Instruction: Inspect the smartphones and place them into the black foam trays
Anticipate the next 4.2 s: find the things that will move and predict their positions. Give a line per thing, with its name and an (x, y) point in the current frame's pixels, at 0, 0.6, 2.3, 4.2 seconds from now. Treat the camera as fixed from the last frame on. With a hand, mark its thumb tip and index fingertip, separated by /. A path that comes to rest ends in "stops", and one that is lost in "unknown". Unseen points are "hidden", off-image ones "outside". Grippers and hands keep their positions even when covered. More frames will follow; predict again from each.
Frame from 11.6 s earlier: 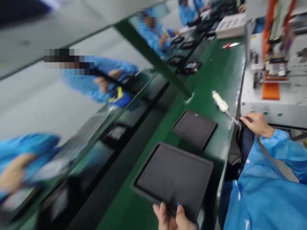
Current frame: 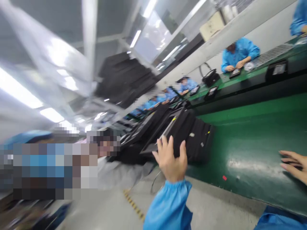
left hand: (185, 144)/(175, 137) outside outside outside

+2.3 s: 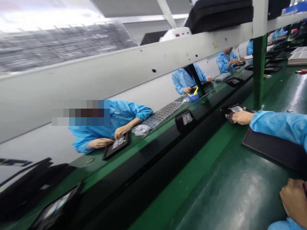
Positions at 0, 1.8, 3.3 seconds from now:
black foam tray with tape patches: (237, 114) (275, 136) (275, 136)
smartphone with open back: (237, 110) outside outside
left hand: (302, 186)/(306, 185) outside outside
right hand: (238, 119)/(234, 119) outside outside

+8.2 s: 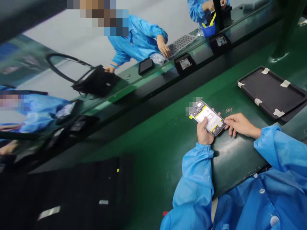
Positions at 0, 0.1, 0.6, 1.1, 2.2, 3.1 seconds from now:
black foam tray with tape patches: (271, 92) (271, 92) (271, 92) (271, 92) (271, 92) (199, 128)
smartphone with open back: (207, 118) (207, 118) (208, 118) (208, 119) (265, 89) (203, 124)
left hand: (206, 116)/(209, 109) (207, 116)/(209, 110) (189, 119)/(208, 109) (189, 120)/(211, 111) (197, 116)/(215, 112) (187, 139)/(191, 141)
right hand: (223, 123)/(224, 128) (222, 125)/(225, 130) (225, 123)/(225, 130) (216, 124)/(221, 125) (292, 91)/(288, 92) (232, 138)/(227, 126)

